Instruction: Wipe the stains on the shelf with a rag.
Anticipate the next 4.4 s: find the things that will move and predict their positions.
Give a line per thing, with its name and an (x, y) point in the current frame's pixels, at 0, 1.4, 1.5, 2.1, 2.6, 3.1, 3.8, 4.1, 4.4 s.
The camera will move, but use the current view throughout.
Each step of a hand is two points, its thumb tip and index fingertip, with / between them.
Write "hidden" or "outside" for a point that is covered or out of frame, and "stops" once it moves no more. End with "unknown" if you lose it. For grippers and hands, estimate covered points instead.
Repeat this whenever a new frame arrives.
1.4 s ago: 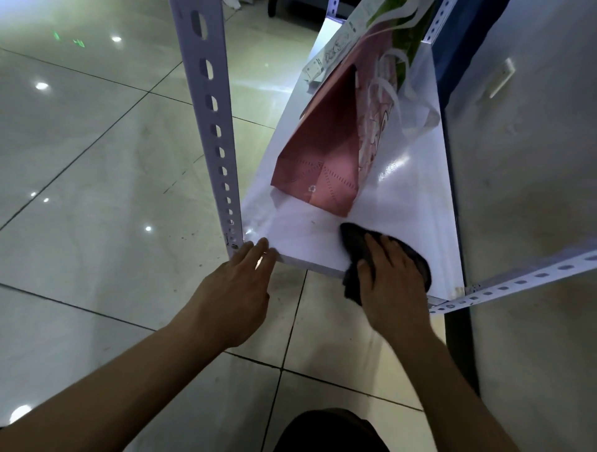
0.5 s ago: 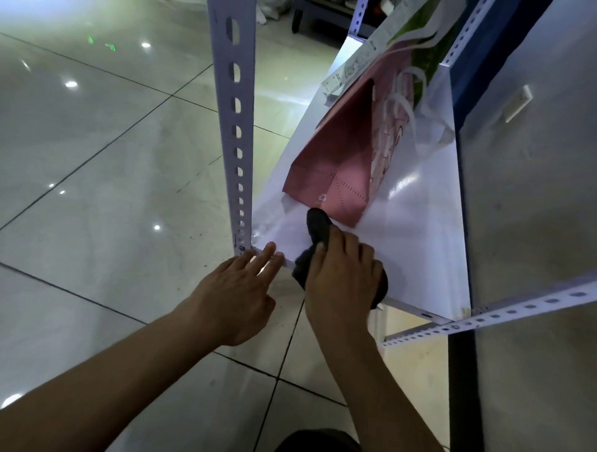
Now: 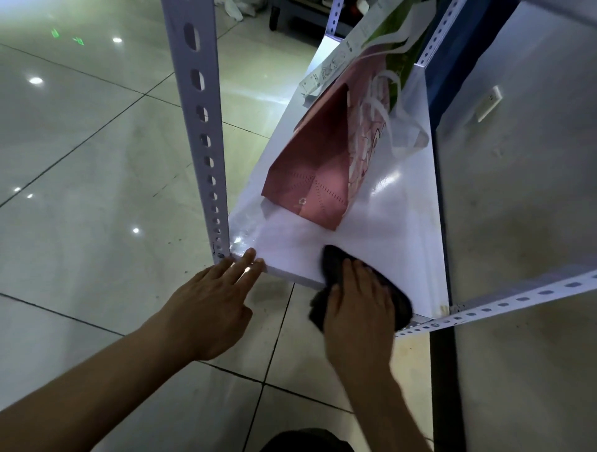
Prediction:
black rag: (359, 286) (401, 242) (400, 240) (323, 277) (333, 288) (456, 405) hidden hidden hidden
left hand: (255, 297)/(263, 246) (280, 300)/(286, 250) (277, 300)/(283, 249) (284, 278)/(284, 260) (330, 282)/(324, 283) outside/(569, 348) unknown
right hand: (337, 288)/(346, 263) (387, 235)/(401, 218) (385, 236)/(401, 219) (302, 278)/(306, 245) (352, 305)/(358, 298) outside unknown

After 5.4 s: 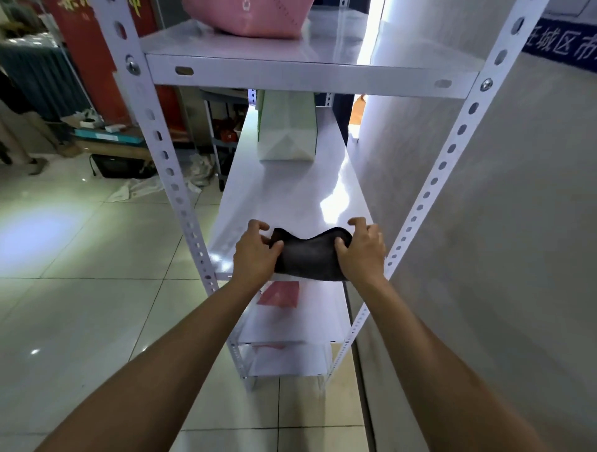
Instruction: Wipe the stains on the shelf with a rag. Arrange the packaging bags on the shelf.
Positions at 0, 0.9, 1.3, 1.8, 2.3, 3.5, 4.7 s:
black rag: (310, 254) (346, 238) (340, 243) stops
left hand: (281, 242)/(270, 230) (329, 267)/(322, 237) (303, 276)/(302, 253) (188, 310)/(193, 297) (42, 329)/(52, 310) (56, 148)/(65, 143) (177, 81)/(185, 82)
right hand: (342, 239)/(349, 226) (343, 263)/(356, 237) (323, 263)/(326, 246) (222, 299)/(216, 289) (93, 316)/(89, 297) (93, 151)/(95, 143) (192, 89)/(198, 86)

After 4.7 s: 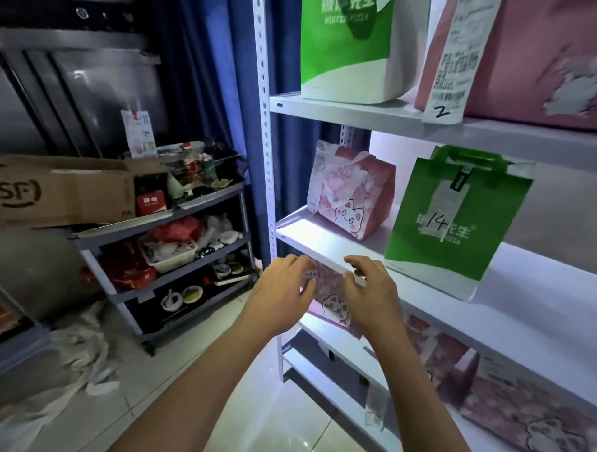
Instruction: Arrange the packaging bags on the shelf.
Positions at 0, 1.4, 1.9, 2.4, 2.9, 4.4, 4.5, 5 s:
pink patterned cat bag with receipt marked 1: (350, 191) (350, 191) (350, 191) (350, 191) (350, 191) (342, 202) (336, 205) (304, 215)
left hand: (316, 273)/(318, 265) (377, 162)/(391, 151) (376, 218)/(384, 214) (334, 241)/(343, 236) (296, 225)/(306, 220) (296, 190)/(300, 188) (287, 191)/(295, 187) (256, 186)/(258, 188)
right hand: (350, 269)/(346, 258) (521, 196)/(525, 181) (463, 224)/(463, 217) (406, 246)/(406, 238) (351, 237)/(352, 231) (357, 218)/(380, 205) (354, 222)/(380, 208) (334, 225)/(354, 206)

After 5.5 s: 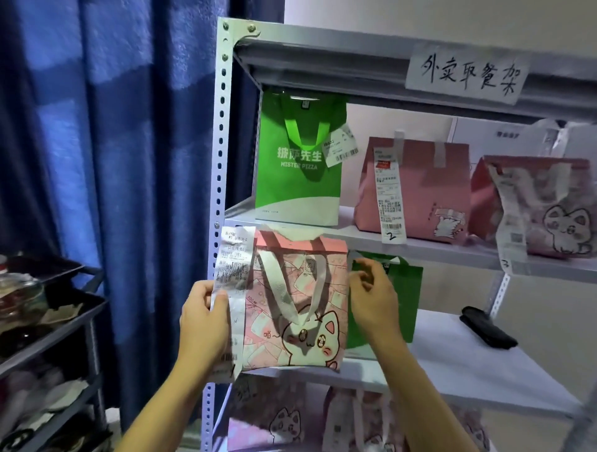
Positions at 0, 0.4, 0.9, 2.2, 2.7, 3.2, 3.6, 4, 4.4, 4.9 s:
pink patterned cat bag with receipt marked 1: (291, 300) (292, 278) (290, 285) (259, 357) (277, 351) (335, 364) (381, 363) (427, 368) (445, 371) (439, 365)
green Mister Pizza bag with side label: (300, 158) (300, 158) (308, 158) (410, 254) (436, 346) (503, 388) (523, 359) (508, 341) (481, 325) (469, 325)
left hand: (219, 293)/(226, 292) (219, 272)/(225, 268) (213, 277)/(221, 275) (193, 333)/(200, 330) (210, 341)/(218, 335) (268, 344)/(276, 341) (315, 345)/(321, 337) (360, 350)/(368, 349) (377, 354)/(386, 353) (375, 351)/(381, 350)
right hand: (350, 271)/(353, 259) (342, 189)/(356, 183) (348, 194)/(341, 195) (474, 326)/(471, 312) (519, 408)/(510, 395) outside/(572, 451) (590, 417)/(579, 409) (563, 388)/(554, 381) (528, 362)/(520, 357) (523, 370)/(524, 365)

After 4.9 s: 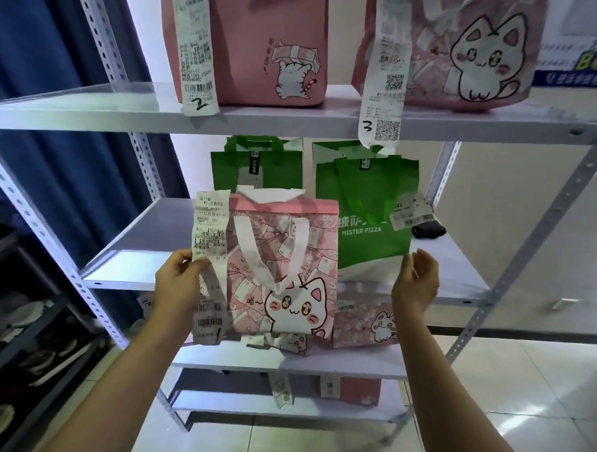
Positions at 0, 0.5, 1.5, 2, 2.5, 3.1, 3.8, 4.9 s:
pink patterned cat bag with receipt marked 1: (277, 267) (242, 256) outside outside (56, 5) (60, 23) stops
left hand: (203, 259)/(208, 257) (160, 248)/(168, 245) outside outside (36, 83)/(30, 53) (40, 83)/(37, 45) (166, 114)/(177, 86) (184, 197)/(198, 179)
right hand: (412, 260)/(417, 255) (306, 255)/(300, 251) outside outside (129, 43)/(134, 14) (217, 51)/(229, 19) (275, 85)/(311, 48) (307, 169)/(310, 145)

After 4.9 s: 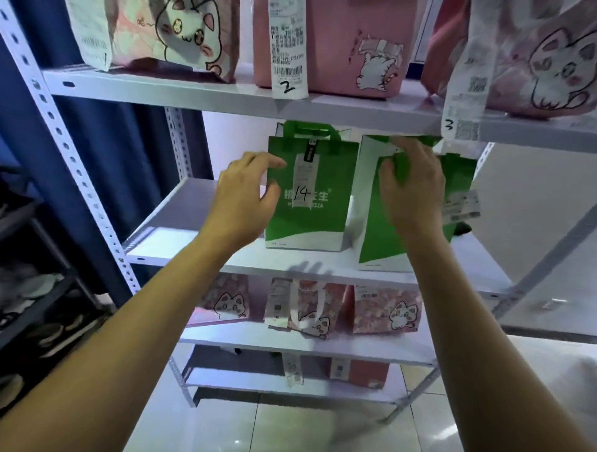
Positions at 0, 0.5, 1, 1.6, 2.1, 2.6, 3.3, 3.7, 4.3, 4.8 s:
blue paper bag with long receipt: hidden hidden hidden (217, 350) (217, 350) (217, 350) (217, 354) (211, 382) (214, 429) (215, 414)
left hand: (272, 179)/(282, 162) (299, 290)/(311, 277) (266, 368)/(275, 355) (206, 417)/(214, 403) (214, 411)/(218, 398) (212, 348)/(206, 339) (210, 360)/(213, 361) (206, 393)/(209, 397) (202, 437)/(209, 437) (198, 407)/(207, 405)
right hand: (389, 160)/(391, 138) (379, 272)/(377, 254) (324, 344)/(320, 326) (233, 399)/(232, 385) (237, 393)/(235, 383) (240, 355)/(244, 343) (243, 357)/(240, 354) (243, 383)/(240, 381) (252, 417)/(242, 422) (263, 393)/(253, 393)

